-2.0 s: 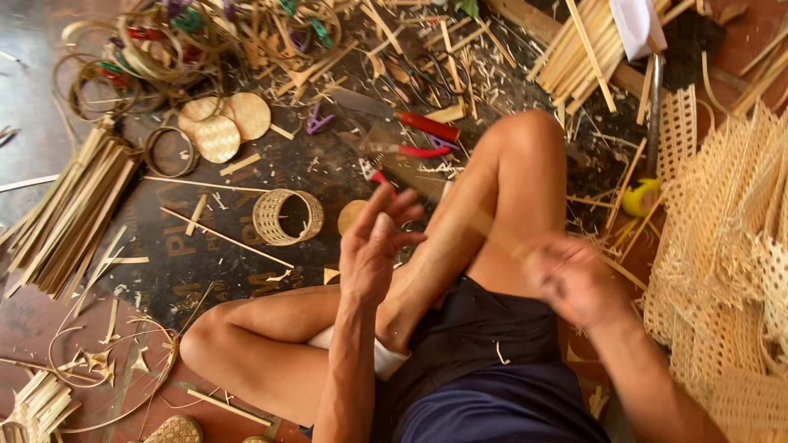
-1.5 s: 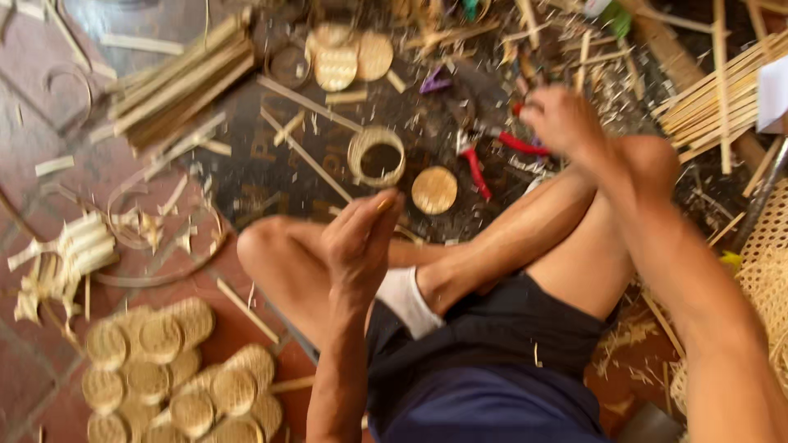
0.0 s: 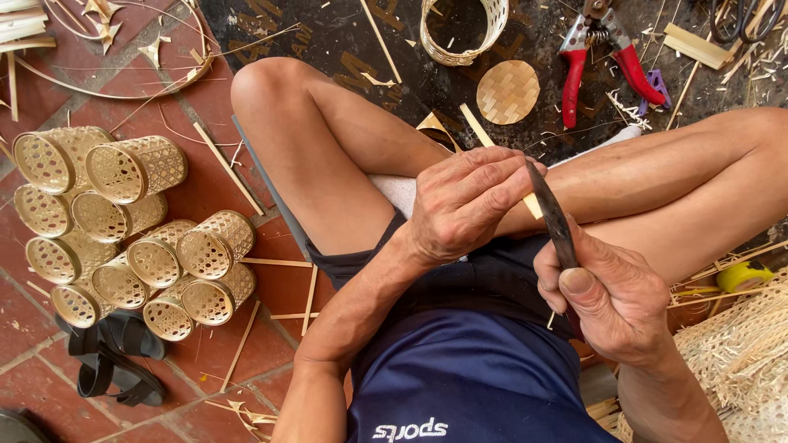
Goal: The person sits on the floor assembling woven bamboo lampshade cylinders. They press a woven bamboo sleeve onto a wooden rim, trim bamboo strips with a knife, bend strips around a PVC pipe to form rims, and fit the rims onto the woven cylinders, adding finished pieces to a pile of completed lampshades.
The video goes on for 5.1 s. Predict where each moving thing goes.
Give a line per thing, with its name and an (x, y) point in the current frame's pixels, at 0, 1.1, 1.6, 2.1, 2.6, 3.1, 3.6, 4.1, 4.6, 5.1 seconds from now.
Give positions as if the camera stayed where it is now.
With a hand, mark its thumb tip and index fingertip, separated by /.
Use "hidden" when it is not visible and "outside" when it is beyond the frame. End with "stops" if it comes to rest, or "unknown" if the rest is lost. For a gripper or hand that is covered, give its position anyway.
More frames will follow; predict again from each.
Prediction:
thin bamboo strip: (502, 161) (587, 131) (460, 31) outside (206, 92) outside (561, 1) (557, 31) (567, 79) (609, 169)
knife with red wooden handle: (561, 240) outside (619, 225) (531, 143) (553, 118) (581, 86) (620, 43) stops
gray PVC pipe: (273, 197) (273, 197) (273, 197) (273, 197) (273, 197) (273, 197) (273, 197) (275, 172) (411, 127) (477, 138)
left hand: (518, 187)/(532, 167) (500, 142)/(503, 126) (481, 137)/(487, 116) (404, 87)/(417, 84) (290, 140)/(298, 128) (285, 40)/(301, 29) (486, 142)/(488, 128) (290, 167)/(270, 162) (403, 163)/(416, 112) (447, 160)/(488, 163)
right hand: (576, 285)/(566, 224) (674, 219)/(651, 113) (559, 173)/(546, 117) (476, 93)/(461, 51) outside unknown

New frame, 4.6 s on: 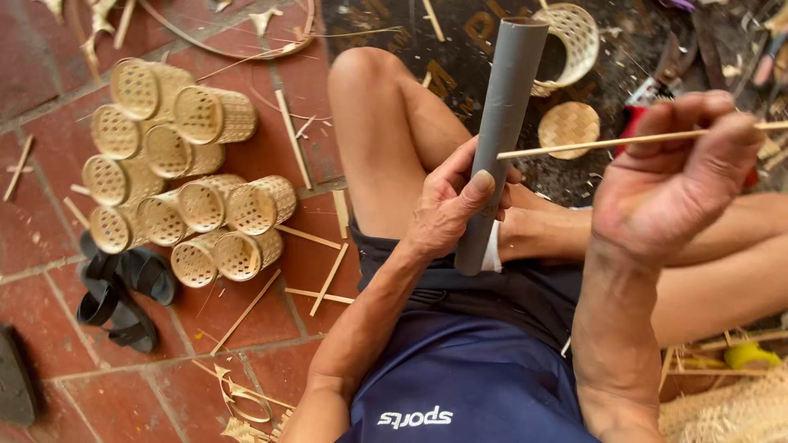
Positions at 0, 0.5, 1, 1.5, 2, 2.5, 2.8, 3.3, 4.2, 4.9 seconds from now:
thin bamboo strip: (640, 139) (665, 224) (634, 292) (617, 281) (563, 222) (561, 265) (549, 273) (563, 243) (456, 177) (408, 239)
gray PVC pipe: (500, 145) (552, 169) (552, 181) (574, 196) (605, 304) (570, 234) (554, 277) (602, 243) (476, 174) (360, 210)
left hand: (481, 175)/(496, 136) (517, 182)/(546, 197) (516, 187)/(542, 213) (515, 215)/(542, 240) (540, 293)/(544, 288) (507, 241)/(543, 260) (530, 290)/(532, 248) (547, 260)/(550, 227) (446, 207)/(445, 188) (357, 183)/(350, 158)
right hand: (726, 139)/(705, 147) (718, 225)/(712, 241) (764, 374)/(745, 344) (758, 325)/(736, 324) (544, 135)/(547, 163) (658, 275)/(626, 271) (568, 232)/(572, 237) (584, 273)/(614, 232) (486, 194)/(496, 177) (487, 195)/(471, 190)

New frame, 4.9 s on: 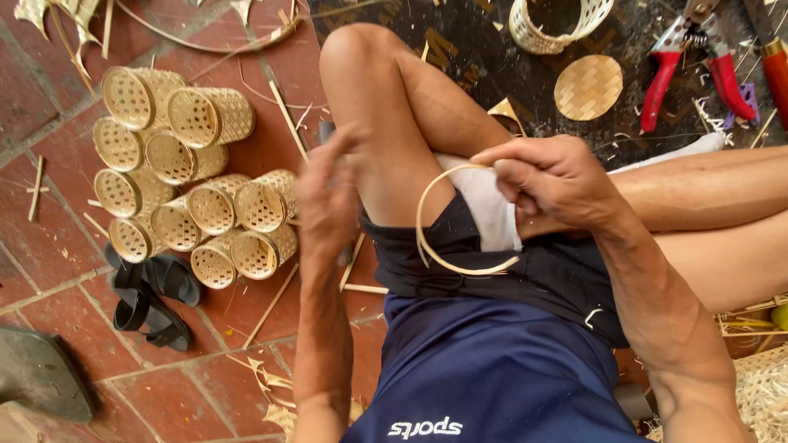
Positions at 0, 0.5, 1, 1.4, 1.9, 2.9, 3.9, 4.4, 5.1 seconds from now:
thin bamboo strip: (420, 221) (469, 208) (590, 165) (582, 15) (621, 24) (628, 24) outside outside outside
red-handled pruning shears: (692, 43) (692, 43) (692, 43) (692, 43) (692, 43) (692, 43) (660, 232) (735, 56) (702, 55)
left hand: (361, 168)/(351, 140) (447, 111)/(468, 112) (526, 157)/(549, 146) (537, 109)/(557, 93) (540, 110)/(545, 97) (578, 135)/(593, 121) (606, 163)/(617, 139) (542, 108)/(555, 87) (546, 94)/(563, 72)
right hand: (502, 166)/(483, 163) (634, 155)/(637, 125) (670, 145)/(657, 143) (609, 97)/(604, 85) unknown

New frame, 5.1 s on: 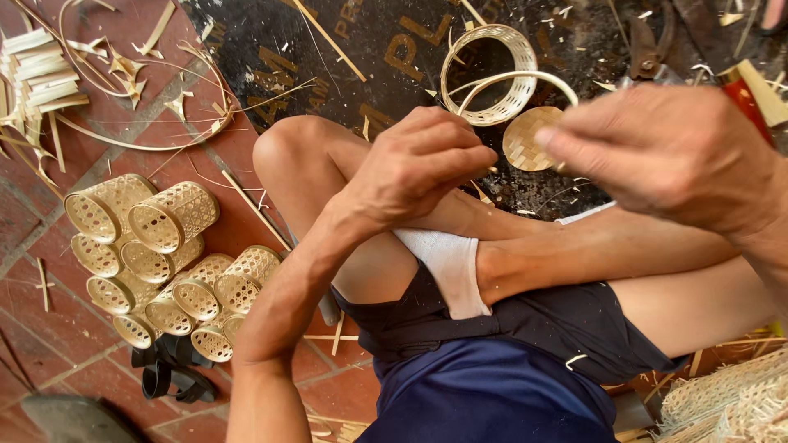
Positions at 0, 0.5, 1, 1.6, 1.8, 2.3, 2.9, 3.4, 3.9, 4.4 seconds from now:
thin bamboo strip: (517, 74) (488, 45) (483, 38) (474, 51) (476, 55) (480, 61) (478, 52) (438, 71) (436, 60) (438, 47)
open woven bamboo cylinder: (489, 75) (489, 75) (484, 74) (476, 71) (475, 70) (477, 60) (477, 62) (482, 77) (480, 74) (478, 66)
left hand: (475, 176)/(486, 157) (471, 155)/(491, 128) (471, 127)/(482, 113) (466, 132)/(465, 136) (460, 140)/(465, 135) (476, 138)/(473, 130) (481, 144)/(485, 122) (469, 138)/(482, 110) (466, 133)/(478, 107) (468, 127)/(478, 105)
right hand: (575, 162)/(553, 132) (535, 152)/(516, 133) (524, 146)/(518, 128) (525, 142)/(511, 126) (530, 145)/(514, 126) (531, 144)/(518, 125) (528, 129)/(514, 115) (518, 124)/(523, 115) (508, 136)/(514, 118) (498, 128)/(506, 106)

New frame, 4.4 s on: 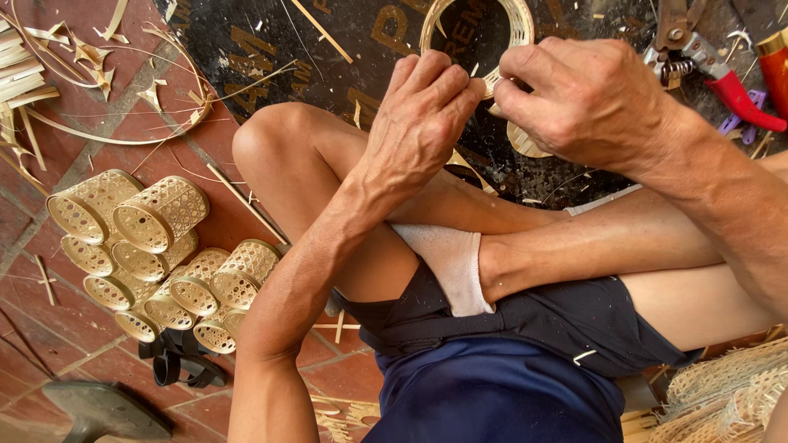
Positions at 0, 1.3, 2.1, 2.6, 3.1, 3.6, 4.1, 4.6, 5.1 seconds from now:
thin bamboo strip: (431, 15) outside (493, 62) (491, 86) (488, 87) (483, 92) (486, 87) (488, 90) (492, 94)
open woven bamboo cylinder: (478, 37) (478, 41) (486, 55) (484, 65) (482, 72) (479, 72) (483, 73) (486, 78) (489, 79)
left hand: (468, 108)/(479, 82) (472, 118)/(470, 100) (469, 141)/(470, 124) (467, 144)/(468, 128) (463, 130)/(471, 123) (462, 141)/(471, 120) (462, 136)/(467, 114) (471, 149)/(479, 114) (486, 164)/(496, 124)
right hand: (501, 110)/(510, 84) (525, 92)/(517, 85) (529, 137)/(512, 110) (518, 133)/(513, 118) (519, 133)/(511, 123) (526, 136)/(517, 122) (523, 120)/(526, 112) (528, 136)/(522, 119) (539, 151)/(525, 127)

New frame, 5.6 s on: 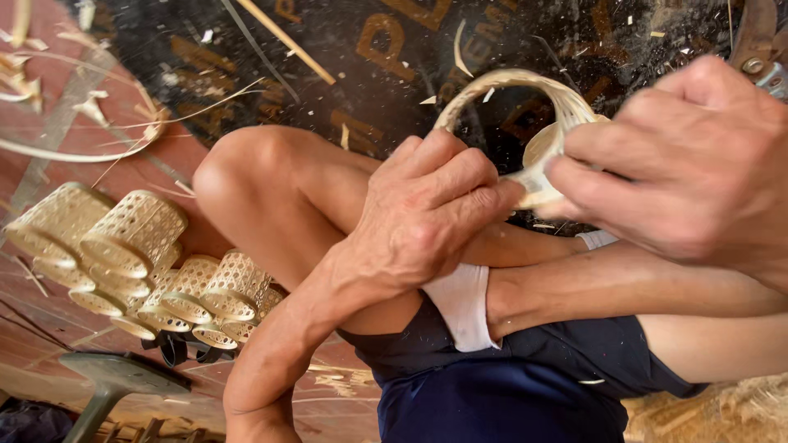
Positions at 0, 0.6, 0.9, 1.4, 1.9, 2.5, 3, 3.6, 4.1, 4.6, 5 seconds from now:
thin bamboo strip: (507, 76) (564, 351) outside (513, 175) hidden hidden hidden hidden hidden hidden hidden
open woven bamboo cylinder: (517, 138) (561, 405) (602, 438) (517, 224) (486, 67) (485, 80) (483, 80) (479, 60) (479, 114) (483, 112) (484, 104)
left hand: (498, 220)/(516, 190) outside outside (466, 248)/(458, 245) (436, 114)/(397, 56) (452, 77)/(424, 35) (447, 25)/(433, 19) (417, 52)/(414, 24) unknown
right hand: (564, 194)/(554, 162) outside/(596, 426) outside (582, 263)/(583, 263) (546, 72)/(547, 46) (538, 20)/(543, 26) (464, 92)/(487, 71) (508, 78)/(524, 65) (539, 91)/(534, 87) (515, 115)/(530, 102) (527, 116)/(544, 108)

